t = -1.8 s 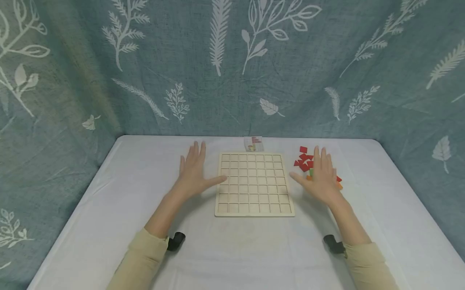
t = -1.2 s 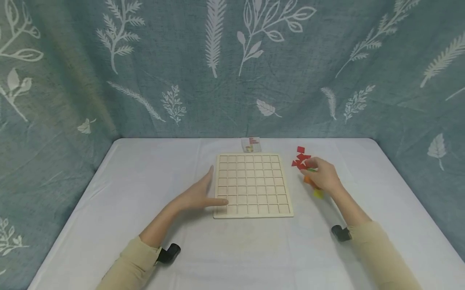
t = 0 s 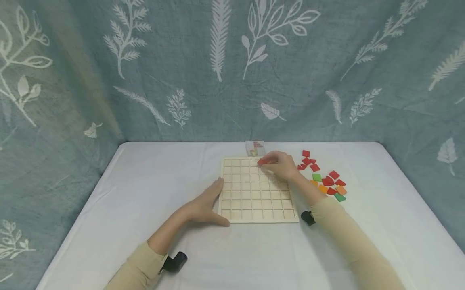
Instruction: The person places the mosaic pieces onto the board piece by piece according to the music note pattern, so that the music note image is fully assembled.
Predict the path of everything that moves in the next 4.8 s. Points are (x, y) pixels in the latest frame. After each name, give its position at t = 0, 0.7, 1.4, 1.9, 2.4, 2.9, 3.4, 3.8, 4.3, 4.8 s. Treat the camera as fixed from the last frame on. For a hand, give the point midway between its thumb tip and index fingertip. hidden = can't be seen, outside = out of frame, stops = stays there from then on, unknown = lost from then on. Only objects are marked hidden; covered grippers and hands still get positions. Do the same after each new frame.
red triangle tile: (300, 168) (300, 168) (299, 168) (298, 168) (271, 163) (261, 161) stops
right hand: (252, 162) (246, 162) (289, 166) (287, 167) (262, 162) (251, 160) (253, 158) (283, 151) (304, 165) (299, 162)

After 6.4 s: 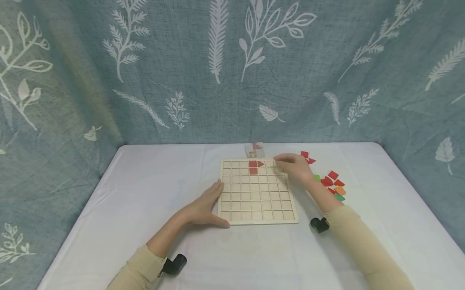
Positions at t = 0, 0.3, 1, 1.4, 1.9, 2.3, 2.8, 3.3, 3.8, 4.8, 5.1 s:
red square tile: (305, 161) (305, 161) (304, 162) (303, 161) (284, 162) (268, 170) (261, 171) stops
right hand: (265, 160) (289, 158) (295, 161) (293, 161) (274, 162) (258, 169) (252, 171) (257, 164) (289, 160) (288, 168) (287, 169)

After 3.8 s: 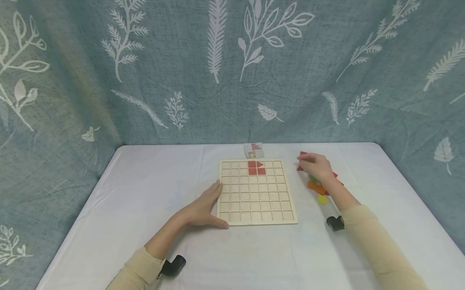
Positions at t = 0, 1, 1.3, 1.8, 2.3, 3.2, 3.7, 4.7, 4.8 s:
red triangle tile: (299, 168) (298, 169) (297, 169) (295, 169) (275, 169) (268, 171) stops
right hand: (288, 160) (288, 168) (286, 169) (285, 169) (264, 168) (256, 167) (284, 154) (291, 154) (289, 153)

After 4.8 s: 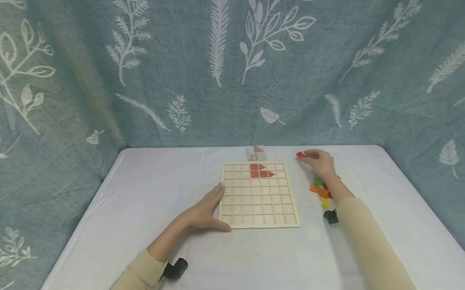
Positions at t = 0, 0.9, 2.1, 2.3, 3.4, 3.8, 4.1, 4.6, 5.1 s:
red square tile: (300, 155) (260, 182) (256, 180) stops
red square tile: (329, 185) (329, 185) hidden hidden (322, 178) (300, 173) (278, 177) (265, 179) (265, 180)
right hand: (291, 156) (251, 182) (298, 178) (310, 181) (312, 179) (291, 174) (269, 177) (257, 180) (267, 172)

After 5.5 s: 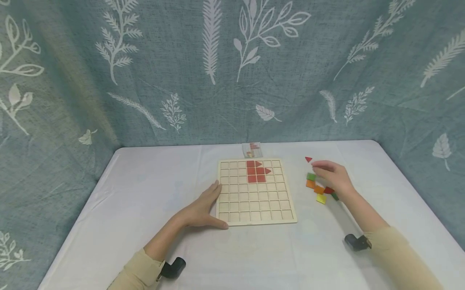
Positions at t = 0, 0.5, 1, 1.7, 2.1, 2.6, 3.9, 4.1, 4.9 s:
red square tile: (332, 173) (332, 173) (331, 172) (291, 173) (273, 179) stops
red triangle tile: (308, 160) (308, 160) (308, 160) (308, 160) (308, 160) (308, 160) (308, 158) (308, 158) (281, 172)
right hand: (301, 165) (325, 171) (321, 171) (282, 174) (263, 177) (261, 177) (298, 159) (298, 160) (271, 174)

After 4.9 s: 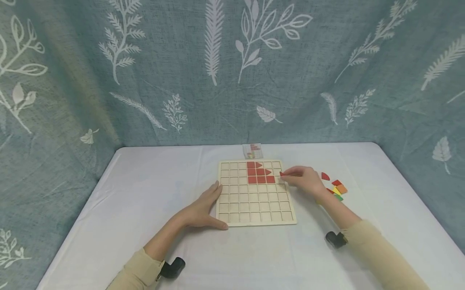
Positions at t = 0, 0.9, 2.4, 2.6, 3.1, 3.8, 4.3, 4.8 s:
orange square tile: hidden hidden (317, 189) (308, 186) (274, 179) (252, 185) stops
right hand: (272, 175) (268, 175) (304, 188) (297, 185) (265, 179) (245, 184) (287, 171) (301, 176)

